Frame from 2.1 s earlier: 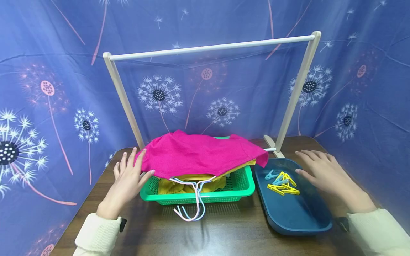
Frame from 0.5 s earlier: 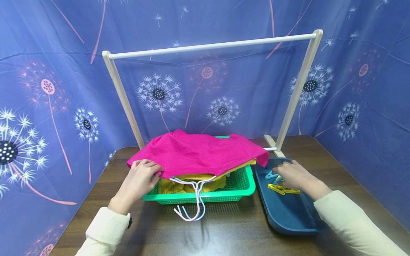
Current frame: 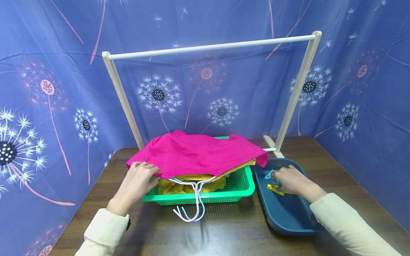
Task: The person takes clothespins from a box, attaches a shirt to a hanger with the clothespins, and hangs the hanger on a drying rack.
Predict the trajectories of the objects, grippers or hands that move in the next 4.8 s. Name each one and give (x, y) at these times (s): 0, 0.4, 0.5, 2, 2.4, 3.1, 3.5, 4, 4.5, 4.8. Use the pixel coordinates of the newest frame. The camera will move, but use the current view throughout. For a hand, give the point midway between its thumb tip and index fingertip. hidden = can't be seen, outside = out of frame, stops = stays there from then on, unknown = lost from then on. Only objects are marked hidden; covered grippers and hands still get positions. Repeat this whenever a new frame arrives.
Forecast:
pink T-shirt on a pink hanger: (199, 154) (199, 154) (199, 154) (198, 145) stops
yellow clothespin: (275, 189) (275, 189) (275, 189) (274, 182) (280, 172) (277, 159) (270, 148) (254, 136) (240, 133) (235, 133)
left hand: (160, 179) (160, 178) (161, 178) (159, 157) (159, 152) (160, 144) (161, 142) stops
right hand: (280, 189) (282, 192) (281, 192) (282, 184) (284, 175) (284, 159) (278, 147) (263, 136) (249, 131) (244, 131)

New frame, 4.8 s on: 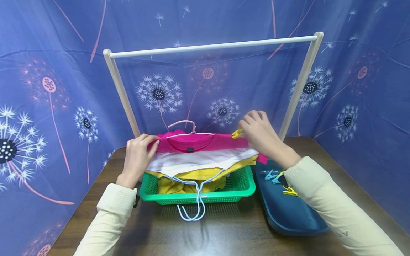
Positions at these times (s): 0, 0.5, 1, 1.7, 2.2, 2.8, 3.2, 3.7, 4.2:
left hand: (161, 141) (162, 141) (162, 141) (161, 142) (161, 140) (158, 140) (154, 140) (150, 141) (147, 141)
right hand: (246, 132) (245, 131) (245, 132) (241, 134) (244, 133) (269, 143) (278, 154) (282, 167) (285, 179)

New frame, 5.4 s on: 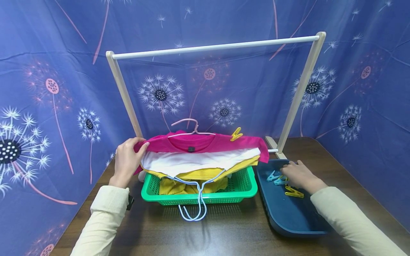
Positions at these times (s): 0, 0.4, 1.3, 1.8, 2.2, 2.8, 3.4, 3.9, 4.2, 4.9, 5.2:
light blue clothespin: (281, 181) (280, 180) (282, 173) (281, 162) (277, 153) (258, 152) (234, 156) (217, 159) (208, 158) (183, 150) (176, 149)
right hand: (289, 182) (289, 183) (290, 173) (286, 162) (281, 155) (261, 152) (237, 156) (218, 160) (210, 157) (185, 149) (177, 148)

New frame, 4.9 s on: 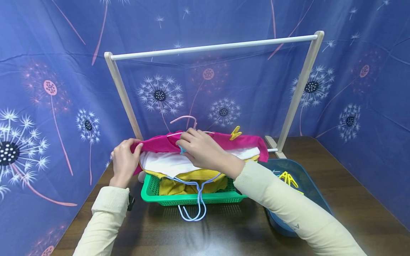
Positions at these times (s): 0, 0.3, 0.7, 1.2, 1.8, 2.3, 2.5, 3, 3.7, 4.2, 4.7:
light blue clothespin: (183, 150) (176, 150) (164, 146) (155, 145) hidden hidden hidden hidden (158, 134) stops
right hand: (184, 150) (176, 148) (165, 143) (157, 140) (158, 136) (158, 138) (158, 138) (153, 137) (172, 149) (198, 151) (224, 139)

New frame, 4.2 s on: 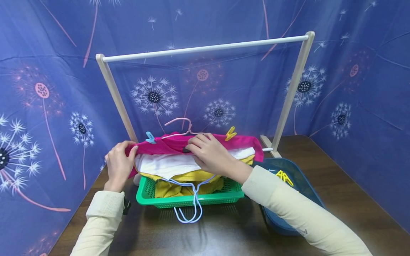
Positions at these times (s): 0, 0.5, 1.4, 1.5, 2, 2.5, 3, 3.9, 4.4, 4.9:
pink T-shirt on a pink hanger: (192, 143) (195, 144) (195, 144) (195, 144) (195, 143) (196, 138) (198, 131) (201, 122) (208, 118) (214, 117)
left hand: (137, 146) (137, 146) (137, 146) (137, 146) (137, 145) (140, 139) (143, 129) (146, 103) (152, 93) (159, 86)
right hand: (192, 152) (218, 140) (242, 137) (242, 138) (240, 138) (245, 129) (252, 122) (262, 106) (269, 103) (277, 103)

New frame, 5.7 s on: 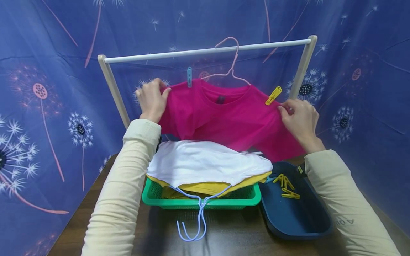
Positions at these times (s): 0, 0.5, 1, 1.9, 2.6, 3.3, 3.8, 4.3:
left hand: (170, 86) (171, 86) (174, 96) (176, 115) (169, 147) (162, 173) (163, 181) (164, 179)
right hand: (287, 104) (286, 104) (285, 104) (278, 107) (293, 116) (299, 147) (292, 170) (290, 182)

